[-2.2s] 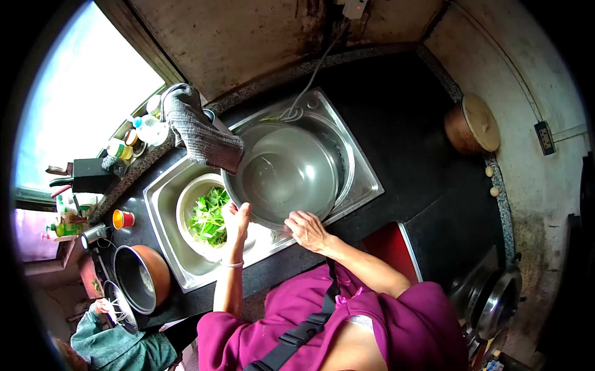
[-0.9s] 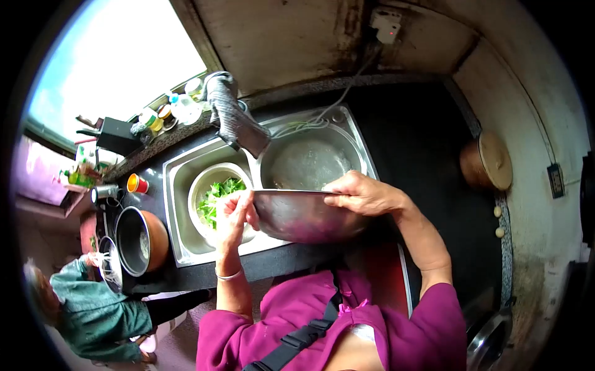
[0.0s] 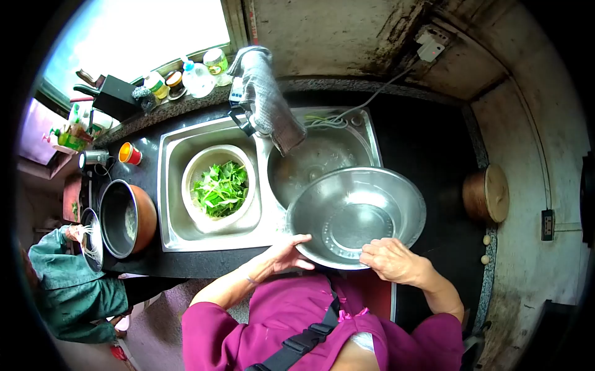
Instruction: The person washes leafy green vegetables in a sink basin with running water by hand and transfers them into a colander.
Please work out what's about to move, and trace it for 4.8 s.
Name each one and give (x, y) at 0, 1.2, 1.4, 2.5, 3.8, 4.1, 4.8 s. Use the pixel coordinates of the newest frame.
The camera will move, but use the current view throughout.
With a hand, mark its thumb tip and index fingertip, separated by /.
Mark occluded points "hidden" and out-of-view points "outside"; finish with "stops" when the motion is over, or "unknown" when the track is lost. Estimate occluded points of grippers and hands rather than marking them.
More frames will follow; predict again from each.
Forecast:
large stainless steel basin: (357, 219) (202, 209) (206, 206) (222, 214) (210, 221) (231, 219) (246, 218)
tan loofah sponge: hidden hidden hidden (327, 167) (208, 109) stops
left hand: (310, 236)/(316, 240) (178, 266)/(175, 257) (181, 263)/(178, 253) (200, 260)/(200, 248) (186, 270)/(184, 257) (195, 266)/(194, 253) (206, 268)/(203, 256)
right hand: (373, 262)/(371, 261) (304, 189)/(302, 174) (282, 189)/(287, 170) (336, 167)/(328, 161) (264, 155)/(261, 151) (322, 183)/(324, 173) (310, 180)/(313, 170)

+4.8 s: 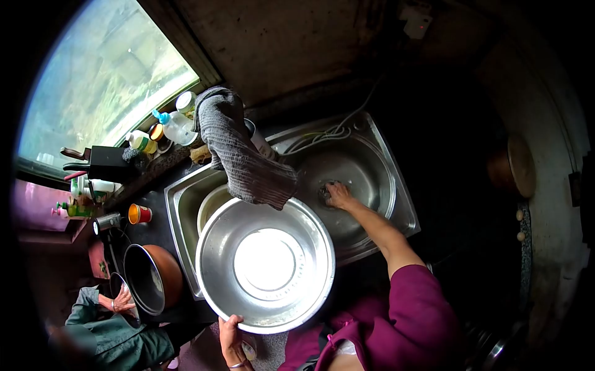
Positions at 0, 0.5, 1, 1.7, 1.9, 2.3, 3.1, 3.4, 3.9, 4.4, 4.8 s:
large stainless steel basin: (266, 263) (275, 260) (296, 249) (338, 203) (334, 199) (333, 204) (332, 198) stops
round metal drain stopper: (326, 192) (344, 188) (351, 188) (360, 122) (325, 115) (309, 147) (208, 197) (190, 182) (179, 172) stops
left hand: (238, 318)/(233, 306) (247, 314)/(240, 301) (262, 301)/(257, 289) (303, 247)/(303, 240) (301, 241)/(300, 233) (300, 237)/(294, 235) (272, 275)/(271, 272) (253, 283)/(254, 279) (235, 273)/(237, 269) (228, 204)/(216, 192) (247, 166)/(237, 155)
right hand: (327, 199)/(328, 187) (348, 183)/(346, 184) (354, 190)/(356, 185) (366, 126)/(368, 117) (331, 117)/(331, 108) (311, 153)/(307, 141) (204, 205)/(201, 195) (187, 189)/(183, 180) (185, 193)/(175, 188) (314, 175)/(309, 170) (228, 198)/(244, 143)

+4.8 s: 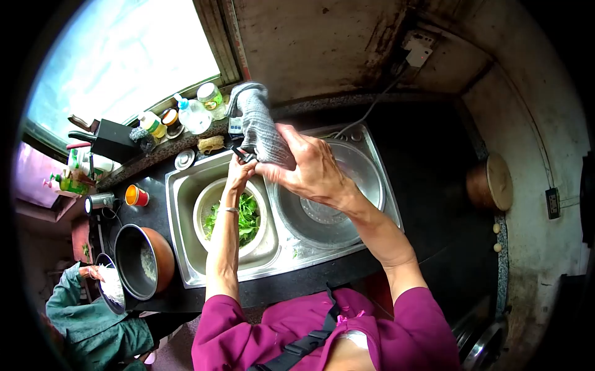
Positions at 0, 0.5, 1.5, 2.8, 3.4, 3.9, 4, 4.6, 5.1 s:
faucet spout draped with gray cloth: (262, 130) (268, 125) (272, 130) (278, 128) (273, 128) (276, 134) (273, 134) (273, 128) (273, 128)
black faucet handle: (243, 154) (245, 156) (244, 165) (230, 186) (245, 165) (251, 166) stops
left hand: (255, 159)/(246, 149) (261, 160)/(248, 152) (262, 163)/(248, 153) (241, 226)/(230, 214) (263, 163)/(252, 148) (263, 168)/(253, 149) (262, 170)/(249, 149) (241, 237)/(225, 225) (243, 240)/(221, 228)
right hand: (264, 170)/(281, 130) (278, 163)/(285, 148) (280, 167)/(285, 150) (283, 168)/(283, 152) (284, 161)/(286, 146) (285, 170)/(287, 154) (287, 171)/(288, 156) (342, 203)/(339, 172) (281, 269)/(274, 256)

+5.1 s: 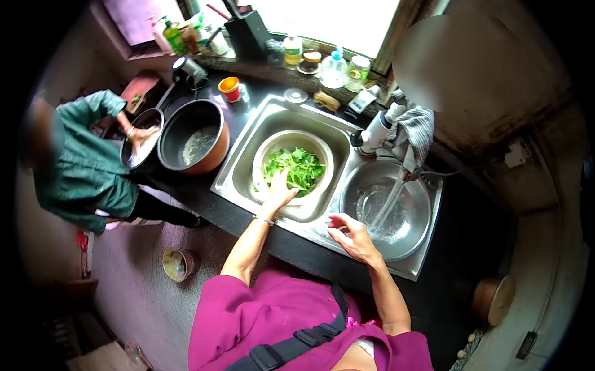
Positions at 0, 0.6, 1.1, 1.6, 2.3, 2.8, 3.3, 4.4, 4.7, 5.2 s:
bunch of leafy greens: (294, 171) (292, 166) (292, 169) (293, 164) (344, 163) (384, 211) (379, 210) stops
left hand: (297, 191)/(287, 167) (286, 186)/(276, 154) (291, 184)/(281, 156) (291, 171)/(292, 149) (339, 176)/(338, 141) (377, 212)/(378, 189) (371, 231)/(379, 208) (369, 207)/(377, 198) (319, 171)/(318, 155) (303, 166)/(304, 150)
right hand: (331, 231)/(332, 217) (297, 171)/(322, 158) (294, 163)/(312, 163) (299, 158)/(301, 157) (352, 159)/(357, 154) (392, 215)/(407, 208) (392, 216)/(399, 204) (401, 212)/(406, 209) (403, 216)/(409, 212) (395, 223)/(405, 215)

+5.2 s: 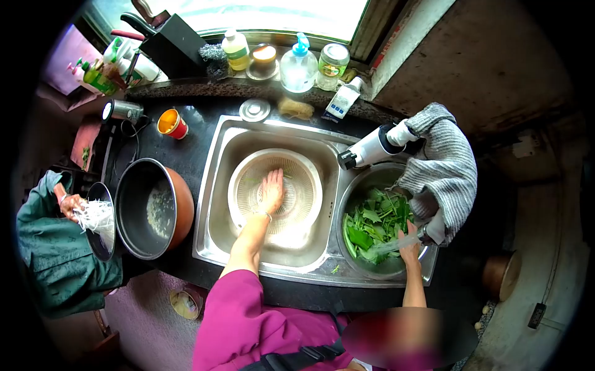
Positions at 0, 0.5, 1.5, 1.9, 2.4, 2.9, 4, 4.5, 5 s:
small green stem scraps: (285, 175) (278, 180) (265, 195) (260, 201) (267, 224) (269, 224) (293, 202) hidden hidden
left hand: (284, 190)/(281, 171) (271, 187)/(273, 182) (252, 199)/(250, 198) (258, 205)/(253, 204) (258, 221)/(261, 218) (260, 221)/(263, 217) (292, 211)/(296, 210) (378, 232)/(375, 202) (375, 224)/(381, 194)
right hand: (401, 233)/(409, 222) (400, 231)/(408, 220) (399, 230)/(408, 219) (399, 229)/(408, 219) (398, 230)/(407, 220) (399, 229)/(408, 222) (401, 229)/(411, 217) (397, 222)/(402, 213) (400, 225)/(414, 203)

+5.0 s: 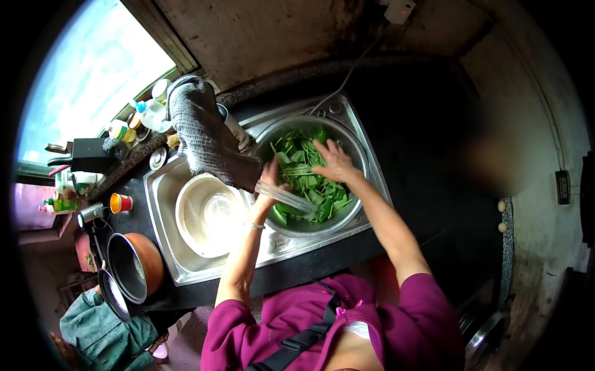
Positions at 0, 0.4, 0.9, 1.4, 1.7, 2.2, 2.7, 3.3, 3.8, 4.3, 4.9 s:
left hand: (292, 186)/(278, 157) (287, 180)/(283, 165) (286, 181)/(283, 171) (289, 175)/(285, 156) (290, 204)/(284, 175) (292, 201)/(288, 181) (290, 197)/(284, 183) (275, 182)/(276, 171) (279, 186)/(279, 184) (286, 191)/(279, 185) (288, 195)/(281, 188)
right hand: (315, 173)/(318, 144) (319, 170)/(317, 156) (324, 175)/(320, 159) (322, 167)/(320, 153) (312, 193)/(307, 179) (311, 197)/(301, 185) (312, 196)/(303, 191) (319, 189)/(311, 178) (299, 177)/(299, 177) (307, 170)/(308, 168) (312, 173)/(314, 174)

